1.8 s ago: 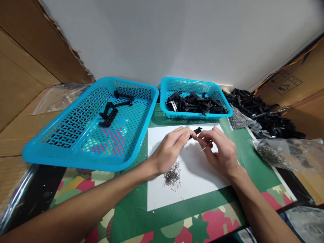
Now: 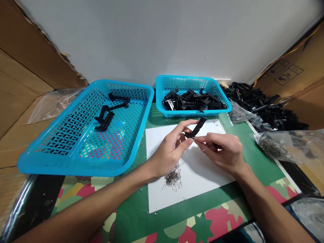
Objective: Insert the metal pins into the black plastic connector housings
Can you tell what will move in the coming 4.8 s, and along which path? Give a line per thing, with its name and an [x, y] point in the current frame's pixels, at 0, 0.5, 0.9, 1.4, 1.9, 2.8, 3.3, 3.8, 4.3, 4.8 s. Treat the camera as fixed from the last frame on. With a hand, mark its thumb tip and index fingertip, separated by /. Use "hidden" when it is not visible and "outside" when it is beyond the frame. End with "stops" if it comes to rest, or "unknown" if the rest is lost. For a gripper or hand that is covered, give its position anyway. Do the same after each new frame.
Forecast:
black plastic connector housing: [197, 128] [197, 128] [200, 130] [200, 135] [200, 134] [192, 137] [187, 135] [191, 133] [189, 129] [158, 96]
thin metal pick tool: [207, 148] [207, 146] hidden hidden hidden [195, 126] [197, 122] hidden hidden hidden
left hand: [195, 138]/[198, 123] [195, 139]/[197, 125] [195, 140]/[202, 128] [192, 135]/[202, 133] [197, 142]/[193, 125] [187, 139]/[191, 134] [189, 139]/[195, 135] [184, 135]/[189, 132] [178, 126]/[180, 120] [172, 143]/[176, 132]
right hand: [198, 141]/[198, 145] [201, 140]/[198, 142] [203, 139]/[197, 143] [200, 141]/[196, 143] [204, 135]/[199, 139] [192, 123]/[193, 128] [191, 127]/[192, 132] [209, 125]/[200, 122] [195, 127]/[194, 130] [156, 94]/[158, 98]

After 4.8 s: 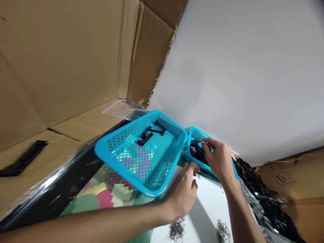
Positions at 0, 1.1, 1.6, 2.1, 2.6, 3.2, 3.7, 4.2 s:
black plastic connector housing: [199, 142] [215, 177] [206, 168] [206, 163] [209, 169] [209, 172] [210, 177] [212, 176]
thin metal pick tool: hidden hidden hidden [206, 193] [228, 185] [227, 198] hidden hidden
left hand: [191, 184]/[199, 175] [220, 193]/[211, 178] [206, 170]/[206, 178] [209, 173]/[206, 180] [219, 188]/[212, 185] [213, 186]/[210, 190] [214, 193]/[212, 196] [215, 191]/[212, 196]
right hand: [201, 141]/[197, 143] [215, 175]/[220, 181] [200, 192]/[200, 190] [202, 196]/[201, 198] [216, 184]/[213, 186] [218, 188]/[214, 188] [215, 192]/[212, 194] [214, 192]/[211, 196]

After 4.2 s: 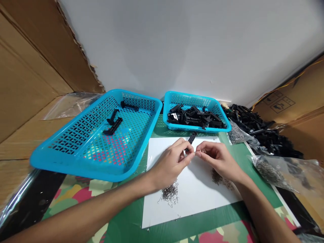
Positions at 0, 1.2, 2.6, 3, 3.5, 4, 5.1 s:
black plastic connector housing: [191, 140] [195, 149] [196, 150] [196, 151] [196, 151] [199, 152] [199, 157]
thin metal pick tool: hidden [204, 166] hidden [207, 168] [209, 169] hidden [212, 141]
left hand: [196, 153]/[195, 157] [194, 160]/[199, 144] [199, 162]/[199, 142] [198, 163]/[199, 145] [200, 167]/[199, 144] [200, 165]/[206, 153] [192, 162]/[194, 158]
right hand: [195, 153]/[196, 157] [203, 161]/[197, 162] [202, 161]/[198, 161] [202, 161]/[196, 163] [205, 162]/[199, 166] [204, 159]/[200, 161] [202, 148]/[203, 151]

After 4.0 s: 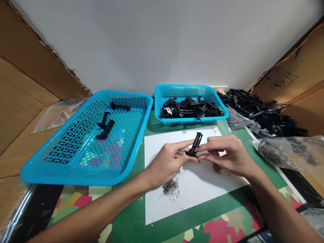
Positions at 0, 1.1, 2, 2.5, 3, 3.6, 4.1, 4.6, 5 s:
black plastic connector housing: [195, 145] [196, 150] [195, 145] [193, 120] hidden hidden hidden hidden hidden
black plastic connector housing: [104, 120] [104, 120] [104, 120] [104, 120] [104, 120] [104, 120] [104, 120] [127, 112] [154, 103]
left hand: [197, 158]/[202, 145] [190, 155]/[192, 151] [188, 146]/[187, 144] [179, 137]/[180, 136] [175, 139]/[180, 149] [176, 143]/[181, 151] [175, 144]/[179, 152] [175, 142]/[179, 150] [162, 134]/[175, 141]
right hand: [201, 152]/[196, 155] [197, 140]/[199, 143] [208, 134]/[198, 131] [191, 119]/[190, 123] [168, 111]/[163, 117] [112, 102]/[107, 104] [111, 120]/[113, 119] unknown

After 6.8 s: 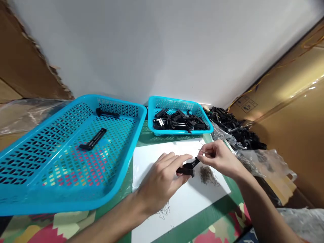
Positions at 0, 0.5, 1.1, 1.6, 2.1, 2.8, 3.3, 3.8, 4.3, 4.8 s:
black plastic connector housing: [192, 164] [195, 162] [191, 152] [186, 147] [181, 144] [180, 143] [178, 142] [180, 143] [181, 143] [187, 148]
black plastic connector housing: [184, 171] [186, 166] [180, 159] [178, 159] [170, 155] [169, 154] [166, 153] [168, 153] [168, 153] [173, 156]
thin metal pick tool: hidden hidden hidden hidden hidden [184, 167] [187, 165] [189, 164] [189, 158] hidden
left hand: [188, 170]/[194, 163] [185, 167]/[192, 165] [188, 161]/[189, 161] [186, 159]/[188, 163] [183, 152]/[181, 157] [181, 149]/[176, 160] [179, 148]/[178, 155] [181, 149]/[180, 155] [183, 153]/[180, 155] [185, 156]/[183, 160]
right hand: [196, 159]/[200, 163] [206, 162]/[206, 165] [207, 160]/[208, 162] [208, 158]/[210, 163] [182, 152]/[183, 155] [182, 156]/[180, 153] [184, 156]/[180, 152] [185, 154]/[181, 150] [185, 155]/[177, 154] [190, 159]/[183, 158]

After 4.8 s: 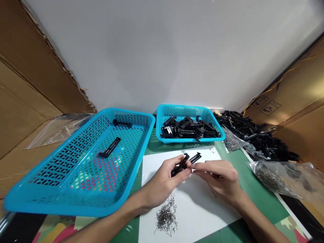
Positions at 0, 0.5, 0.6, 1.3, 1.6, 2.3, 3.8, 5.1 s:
black plastic connector housing: [194, 159] [196, 163] [194, 159] [195, 163] [195, 164] [194, 165] [195, 166] [193, 168]
black plastic connector housing: [180, 165] [181, 168] [183, 168] [185, 167] [185, 167] [186, 167] [187, 166] [188, 169]
left hand: [192, 167]/[191, 171] [192, 168]/[193, 175] [193, 168]/[195, 172] [192, 170]/[192, 177] [192, 171]/[194, 177] [192, 172]/[192, 181] [195, 170]/[193, 174] [195, 174]/[192, 178]
right hand: [198, 170]/[190, 169] [200, 172]/[195, 175] [203, 164]/[202, 167] [199, 161]/[201, 167] [199, 162]/[201, 166] [199, 163]/[203, 170] [198, 163]/[200, 169] [200, 167]/[202, 173]

